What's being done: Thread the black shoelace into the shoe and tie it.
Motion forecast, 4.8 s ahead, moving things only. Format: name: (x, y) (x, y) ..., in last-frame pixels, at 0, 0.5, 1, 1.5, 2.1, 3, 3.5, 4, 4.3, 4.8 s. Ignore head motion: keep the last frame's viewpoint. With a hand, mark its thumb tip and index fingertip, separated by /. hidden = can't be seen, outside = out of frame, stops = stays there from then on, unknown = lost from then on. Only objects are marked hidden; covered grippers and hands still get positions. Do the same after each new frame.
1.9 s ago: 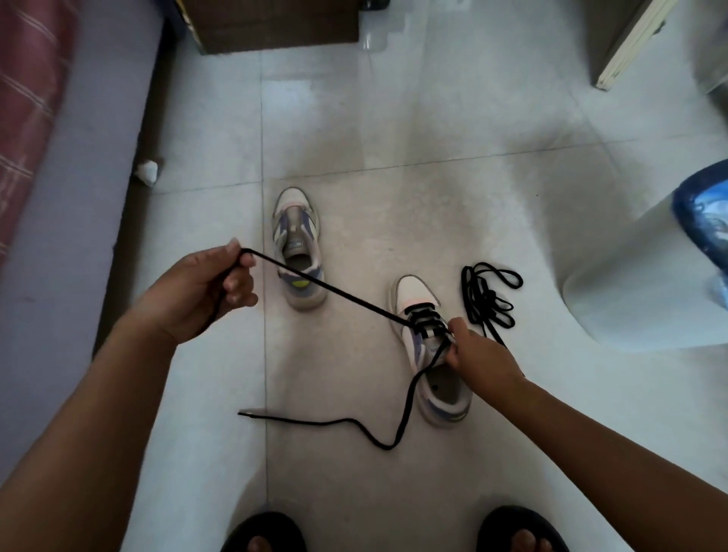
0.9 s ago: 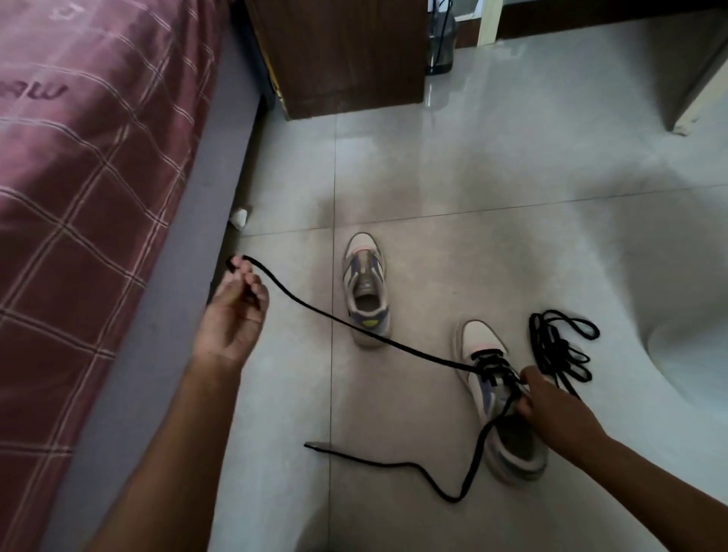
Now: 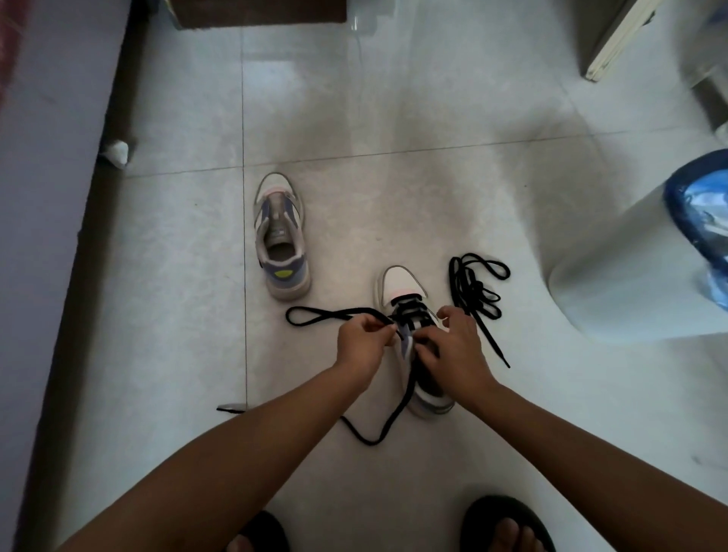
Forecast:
white and grey sneaker: (414, 335) (413, 335) (413, 335) (406, 326) (378, 292) (372, 338) (376, 342) (375, 345) (380, 333) (376, 341)
black shoelace: (407, 316) (406, 317) (408, 315) (402, 310) (376, 279) (369, 320) (370, 307) (372, 323) (385, 316) (378, 320)
left hand: (392, 325)/(390, 329) (395, 323)/(391, 326) (403, 332)/(399, 341) (388, 339)/(381, 351) (361, 320)/(351, 319) (363, 351)/(350, 360) (374, 329)/(373, 320) (359, 328)/(353, 330) (345, 301)/(343, 308) (364, 315)/(359, 317)
right hand: (420, 345)/(418, 338) (416, 341)/(414, 334) (417, 338)/(414, 332) (446, 361)/(445, 359) (401, 327)/(406, 314) (393, 354)/(395, 355) (387, 337)/(383, 323) (390, 341)/(393, 329) (399, 339)/(407, 332) (389, 337)/(392, 325)

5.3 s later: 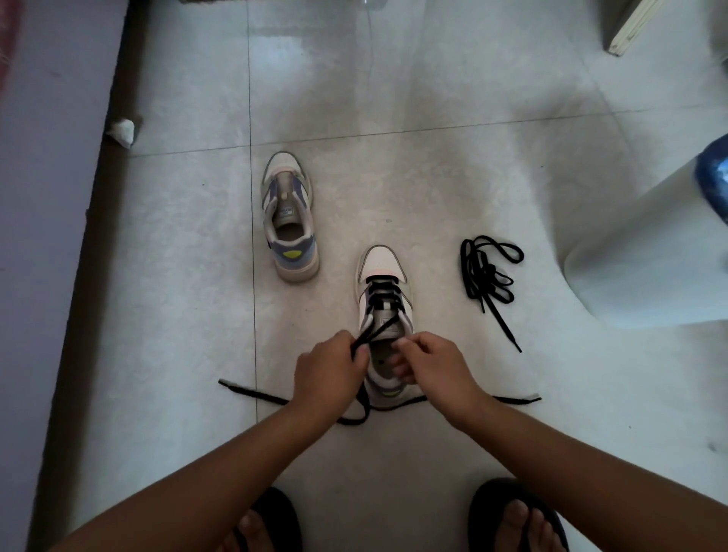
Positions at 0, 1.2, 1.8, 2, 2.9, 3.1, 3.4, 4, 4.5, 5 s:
left hand: (363, 340)/(353, 351) (374, 323)/(370, 286) (372, 293)/(373, 291) (379, 295)/(376, 288) (370, 298)/(365, 311) (368, 300)/(374, 312) (366, 312)/(372, 315) (377, 354)/(355, 317) (371, 342)/(353, 345) (400, 347)/(393, 384)
right hand: (401, 338)/(392, 349) (390, 354)/(388, 351) (394, 376)/(390, 368) (392, 374)/(389, 368) (396, 360)/(391, 358) (400, 362)/(393, 359) (400, 362)/(393, 359) (407, 368)/(395, 388) (416, 379)/(399, 387) (393, 395)/(375, 396)

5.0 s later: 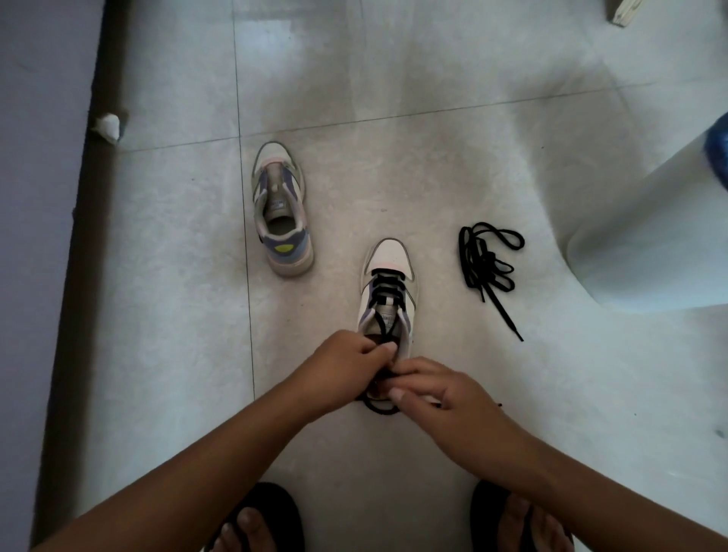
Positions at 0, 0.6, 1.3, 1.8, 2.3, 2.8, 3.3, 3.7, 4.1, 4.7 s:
left hand: (395, 341)/(388, 380) (249, 229)/(246, 253) outside (310, 278)/(314, 288) (342, 298)/(338, 294) (354, 309)/(350, 299) (358, 303)/(361, 295) (354, 305)/(360, 297) (362, 302)/(364, 295) (363, 309)/(367, 300)
right hand: (388, 392)/(369, 394) (540, 277)/(546, 307) (710, 151)/(650, 152) (471, 282)/(459, 292) (423, 315)/(422, 311) (414, 313)/(413, 309) (408, 319)/(405, 314) (413, 316)/(416, 307) (409, 316)/(441, 274) (406, 316)/(403, 315)

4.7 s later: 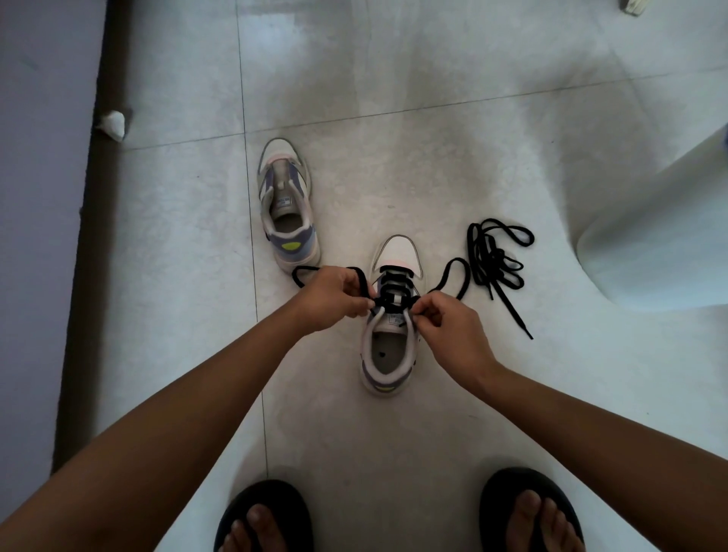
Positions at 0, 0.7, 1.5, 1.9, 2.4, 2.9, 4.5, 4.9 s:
white and grey sneaker: (391, 315) (392, 318) (395, 324) (395, 326) (396, 304) (393, 290) (390, 290) (387, 289)
black shoelace: (395, 293) (394, 295) (396, 300) (397, 301) (397, 288) (392, 276) stops
left hand: (371, 307)/(375, 299) (381, 336)/(372, 326) (374, 326)/(370, 340) (377, 326)/(376, 337) (420, 360)/(368, 314) (373, 327)/(367, 302) (376, 308)/(360, 300) (408, 312)/(363, 301)
right hand: (415, 315)/(411, 313) (416, 343)/(409, 323) (398, 327)/(400, 326) (389, 326)/(398, 335) (393, 322)/(397, 337) (390, 348)/(390, 356) (388, 306)/(369, 326) (378, 394)/(391, 442)

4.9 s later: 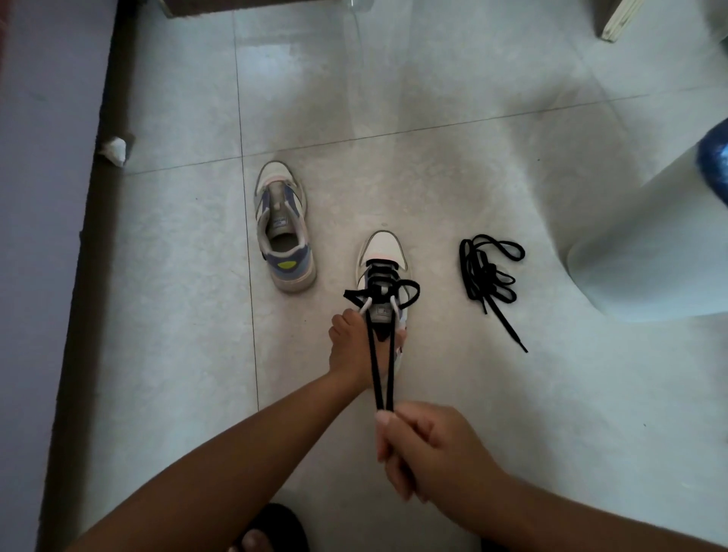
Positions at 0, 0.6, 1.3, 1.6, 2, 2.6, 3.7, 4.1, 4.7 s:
left hand: (402, 327)/(358, 318) (389, 340)/(355, 320) (369, 293)/(371, 290) (368, 289)/(365, 287) (384, 295)/(381, 300) (373, 289)/(358, 293) (360, 306)/(350, 318) (360, 308)/(369, 309) (360, 312)/(370, 312)
right hand: (372, 410)/(385, 459) (384, 448)/(410, 439) (390, 298)/(396, 302) (394, 301)/(400, 306) (395, 303)/(398, 304) (394, 301)/(399, 305) (397, 302)/(398, 308) (394, 301)/(397, 308) (374, 342)/(390, 358)

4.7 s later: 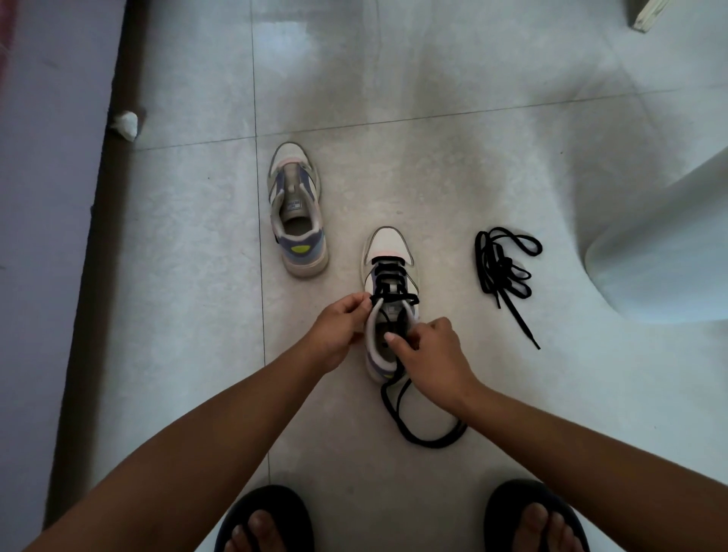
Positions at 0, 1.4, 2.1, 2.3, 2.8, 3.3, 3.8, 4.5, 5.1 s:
white and grey sneaker: (391, 304) (389, 308) (391, 313) (391, 316) (393, 315) (395, 317) (397, 321) stops
black shoelace: (391, 288) (387, 294) (391, 303) (390, 306) (386, 298) (393, 299) (397, 302) (398, 304) (402, 295)
left hand: (374, 301)/(383, 301) (414, 356)/(371, 280) (392, 343)/(401, 293) (393, 346)/(405, 295) (387, 343)/(386, 317) (383, 329)/(387, 308) (388, 339)/(389, 330) (350, 188)/(363, 195) (396, 299)/(391, 295)
right hand: (387, 331)/(402, 348) (414, 333)/(413, 367) (411, 363)/(433, 385) (412, 361)/(421, 392) (416, 324)/(410, 303) (417, 335)/(412, 312) (416, 346)/(399, 323) (517, 163)/(496, 178) (406, 298)/(413, 295)

